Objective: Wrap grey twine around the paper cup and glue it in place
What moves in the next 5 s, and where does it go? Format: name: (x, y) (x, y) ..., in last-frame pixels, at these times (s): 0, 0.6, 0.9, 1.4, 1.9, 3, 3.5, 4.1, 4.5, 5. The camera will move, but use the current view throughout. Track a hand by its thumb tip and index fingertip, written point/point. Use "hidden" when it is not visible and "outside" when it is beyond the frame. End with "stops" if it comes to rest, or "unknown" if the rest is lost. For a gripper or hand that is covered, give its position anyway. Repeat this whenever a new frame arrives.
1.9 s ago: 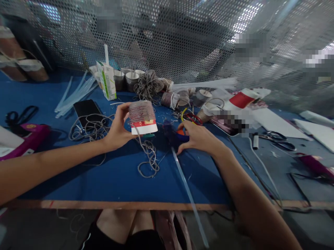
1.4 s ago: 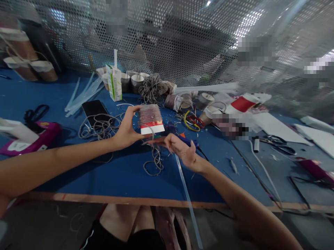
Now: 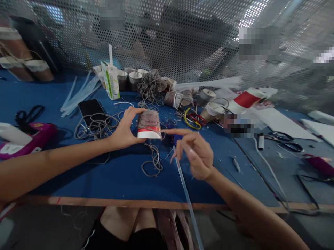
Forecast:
right hand: (186, 143)/(182, 148) (182, 152)/(175, 154) (170, 147)/(168, 154) (191, 126)/(185, 143) (183, 137)/(179, 152) (174, 149)/(176, 159) (193, 135)/(190, 156) (206, 131)/(196, 152) (192, 139)/(189, 159) (211, 133)/(198, 153)

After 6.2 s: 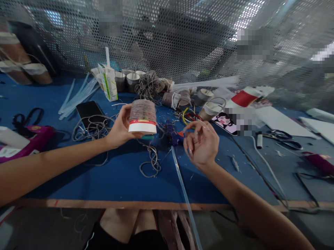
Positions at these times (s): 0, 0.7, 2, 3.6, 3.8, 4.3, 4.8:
paper cup wrapped in grey twine: (143, 117) (153, 133) (149, 126) (146, 129) stops
left hand: (144, 139)/(136, 107) (149, 155)/(149, 110) (150, 143)/(145, 113) (152, 143)/(150, 117) (151, 142)/(149, 118) (150, 141)/(148, 117) (150, 139)/(147, 116)
right hand: (200, 122)/(194, 134) (160, 149)/(169, 116) (193, 125)/(189, 136) (171, 151)/(165, 156) (165, 151)/(166, 157) (189, 123)/(188, 139) (187, 121)/(187, 136)

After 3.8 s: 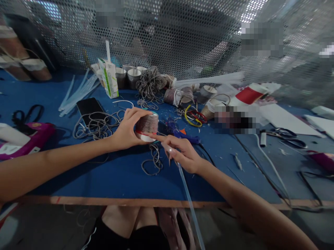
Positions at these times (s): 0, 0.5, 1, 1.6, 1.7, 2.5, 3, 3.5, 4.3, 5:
paper cup wrapped in grey twine: (147, 127) (147, 126) (146, 126) (147, 125) (147, 126) (150, 123) (151, 124) (153, 125) (155, 122) (150, 121)
left hand: (153, 140)/(152, 115) (152, 138)/(150, 114) (152, 137)/(150, 113) (152, 138)/(151, 111) (152, 139)/(152, 110) (150, 136)/(152, 110) (150, 134)/(152, 112) (154, 143)/(146, 111) (153, 138)/(151, 106) (151, 136)/(144, 107)
right hand: (168, 149)/(168, 155) (193, 121)/(191, 137) (190, 118)/(190, 134) (186, 121)/(183, 131) (180, 125)/(176, 136) (189, 118)/(188, 129) (187, 119)/(185, 127) (171, 142)/(181, 117) (170, 140)/(183, 115) (198, 119)/(193, 119)

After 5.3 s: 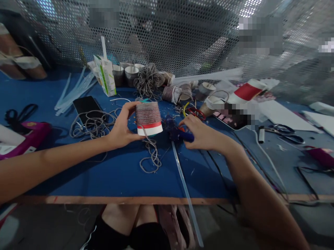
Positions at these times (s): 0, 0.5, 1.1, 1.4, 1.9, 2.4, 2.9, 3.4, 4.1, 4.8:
blue hot glue gun: (174, 132) (198, 116) (177, 147) (177, 147) (178, 146) (176, 147) (179, 145) (183, 142) (186, 138) (172, 128)
left hand: (149, 139)/(140, 104) (149, 131)/(142, 103) (149, 130)/(143, 103) (150, 131)/(144, 105) (149, 130)/(142, 105) (149, 130)/(143, 105) (149, 131)/(141, 104) (150, 135)/(138, 104) (150, 135)/(138, 105) (147, 134)/(135, 102)
right hand: (186, 140)/(180, 129) (191, 130)/(193, 121) (171, 145)/(179, 145) (172, 142)/(182, 146) (173, 143)/(185, 145) (172, 142)/(184, 145) (176, 140)/(188, 144) (178, 139)/(193, 142) (181, 134)/(193, 138) (176, 134)/(175, 136)

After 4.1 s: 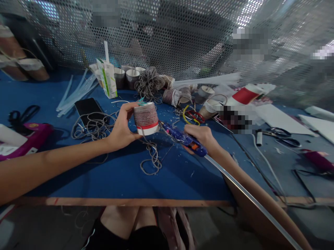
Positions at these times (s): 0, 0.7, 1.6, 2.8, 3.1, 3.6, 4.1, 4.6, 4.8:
paper cup wrapped in grey twine: (146, 119) (146, 117) (144, 125) (144, 124) (143, 122) (151, 131) (154, 131) (153, 128) (150, 122)
blue hot glue gun: (185, 140) (172, 131) stops
left hand: (151, 137)/(139, 107) (147, 136)/(136, 104) (150, 135)/(145, 111) (148, 141)/(142, 109) (146, 142)/(139, 108) (148, 157)/(146, 115) (151, 148)/(154, 113) (152, 147)/(151, 112) (152, 141)/(145, 109)
right hand: (181, 136)/(192, 141) (176, 136)/(174, 139) (180, 138)/(179, 140) (184, 118)/(187, 138) (183, 118)/(187, 136) (160, 153)/(167, 118) (164, 146)/(172, 116) (164, 142)/(174, 115) (170, 149)/(171, 135)

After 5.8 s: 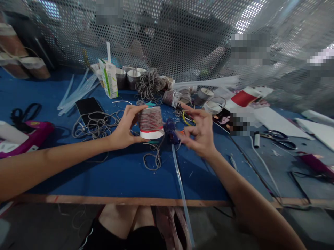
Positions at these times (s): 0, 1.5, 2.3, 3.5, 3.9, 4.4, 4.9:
paper cup wrapped in grey twine: (151, 123) (147, 116) stops
blue hot glue gun: (172, 133) (189, 127) (180, 140) (185, 139) (187, 136) (188, 133) (179, 135)
left hand: (150, 143)/(147, 106) (145, 131)/(142, 103) (146, 131)/(143, 104) (148, 132)/(142, 104) (147, 132)/(142, 105) (148, 132)/(142, 104) (147, 132)/(138, 102)
right hand: (178, 136)/(188, 118) (184, 130)/(187, 127) (174, 144)/(180, 143) (178, 141)/(187, 143) (180, 139)/(190, 141) (182, 137)/(191, 138) (174, 145)/(181, 132)

